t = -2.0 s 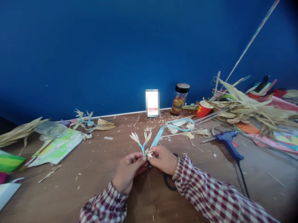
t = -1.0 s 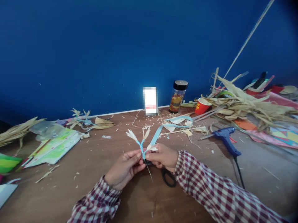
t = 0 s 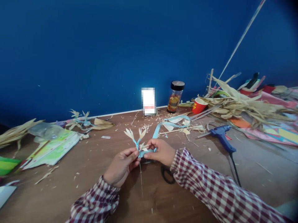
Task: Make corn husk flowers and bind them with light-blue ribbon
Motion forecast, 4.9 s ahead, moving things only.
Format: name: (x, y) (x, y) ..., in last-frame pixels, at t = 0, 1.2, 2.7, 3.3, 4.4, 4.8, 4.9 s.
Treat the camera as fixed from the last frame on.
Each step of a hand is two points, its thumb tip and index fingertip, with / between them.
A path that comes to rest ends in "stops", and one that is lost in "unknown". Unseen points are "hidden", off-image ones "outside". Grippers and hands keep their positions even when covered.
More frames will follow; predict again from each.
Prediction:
corn husk flower sprig: (137, 143) (123, 141) (131, 142) (131, 144) (131, 146) stops
light-blue ribbon: (158, 128) (157, 133) (167, 129) (163, 132) (165, 132) stops
left hand: (140, 153)/(141, 152) (127, 147)/(127, 148) (135, 149)/(135, 147) (136, 150)/(132, 148) (133, 155)/(135, 156) (133, 162)/(135, 156) (133, 161)/(135, 157)
right hand: (145, 154)/(146, 150) (184, 123)/(180, 117) (141, 144)/(137, 147) (139, 152)/(139, 151) (141, 155)/(137, 155) (140, 160)/(137, 156) (140, 162)/(138, 156)

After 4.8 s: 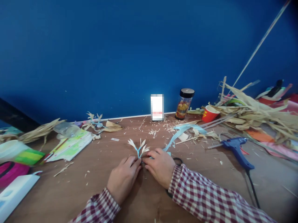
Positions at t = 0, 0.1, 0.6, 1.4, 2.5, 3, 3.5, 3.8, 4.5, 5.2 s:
blue hot glue gun: (237, 147) (237, 147) (237, 147) (237, 147) (237, 147) (237, 147) (237, 147) (236, 145) (255, 139) (285, 109)
left hand: (139, 166)/(141, 161) (139, 166)/(141, 162) (141, 164)/(142, 164) (143, 168)/(145, 162) (145, 170)/(145, 163) unknown
right hand: (146, 166)/(143, 162) (146, 168)/(144, 162) (145, 170)/(144, 162) (150, 165)/(147, 158) (179, 184)/(173, 175) unknown

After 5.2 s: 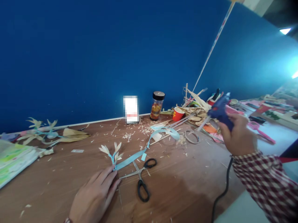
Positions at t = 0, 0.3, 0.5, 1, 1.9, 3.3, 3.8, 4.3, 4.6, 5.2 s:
blue hot glue gun: (220, 110) (199, 112) (232, 94) (159, 159) (133, 167) (134, 165) (134, 165) (134, 163) (134, 165) (132, 165)
left hand: (117, 184)/(117, 173) (118, 183)/(117, 173) (118, 182)/(117, 173) (116, 181)/(116, 174) (116, 183)/(115, 180) (116, 184)/(114, 183) stops
right hand: (219, 123)/(226, 114) (207, 121)/(214, 112) (221, 108)/(233, 99) (164, 169)/(165, 174) (139, 173)/(140, 179) (138, 170)/(142, 179) (138, 170)/(141, 177) (139, 170)/(142, 177) (138, 172)/(138, 175) (136, 172)/(137, 177)

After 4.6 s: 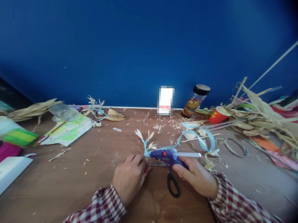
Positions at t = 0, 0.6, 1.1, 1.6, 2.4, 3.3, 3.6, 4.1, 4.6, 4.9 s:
right hand: (174, 165)/(172, 167) (173, 164)/(172, 169) (173, 165)/(169, 165) (171, 167)/(171, 173) (171, 164)/(168, 168) (171, 162)/(168, 165) (172, 162)/(170, 169) (173, 162)/(171, 169) (171, 162)/(170, 168) (171, 160)/(169, 166)

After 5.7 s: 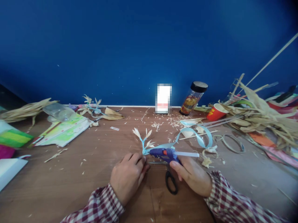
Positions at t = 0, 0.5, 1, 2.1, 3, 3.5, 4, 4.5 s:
corn husk flower sprig: (143, 142) (143, 142) (143, 142) (143, 141) (146, 141) (141, 142) (140, 146) (142, 148)
blue hot glue gun: (167, 155) (167, 152) (165, 156) (241, 147) (241, 151) stops
left hand: (146, 165)/(144, 162) (146, 165)/(145, 162) (147, 165)/(144, 162) (147, 165)/(145, 160) (146, 145)/(145, 146) (144, 148)/(144, 148) (145, 147)/(146, 151) (148, 152)/(147, 157)
right hand: (171, 160)/(172, 169) (170, 157)/(171, 166) (170, 161)/(170, 169) (240, 158)/(236, 150) (151, 147)/(149, 146) (151, 152)/(145, 142) (151, 153)/(151, 158) (153, 158)/(151, 159)

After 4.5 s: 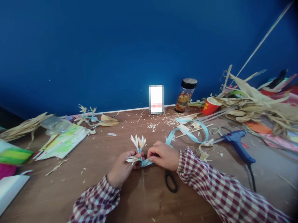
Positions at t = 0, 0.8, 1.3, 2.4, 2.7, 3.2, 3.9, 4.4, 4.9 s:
corn husk flower sprig: (138, 151) (141, 150) (141, 149) (139, 147) (136, 145) (119, 139) (127, 131) (130, 132) (129, 135)
light-blue ribbon: (170, 137) (170, 138) (170, 140) (170, 147) (171, 151) (144, 173) (158, 175) (164, 172) (164, 175)
left hand: (144, 154)/(144, 159) (146, 154)/(143, 160) (145, 153)/(143, 157) (141, 151)/(140, 152) (140, 150)/(138, 153) (126, 142)/(125, 143) (134, 141)/(132, 136) (141, 144)/(138, 141) (141, 144)/(141, 145)
right hand: (150, 159)/(149, 160) (151, 160)/(150, 161) (149, 160)/(151, 164) (142, 168)/(146, 170) (142, 169)/(144, 171) (144, 186)/(143, 184) (151, 151)/(149, 154) (152, 149)/(151, 157) (152, 150)/(150, 158)

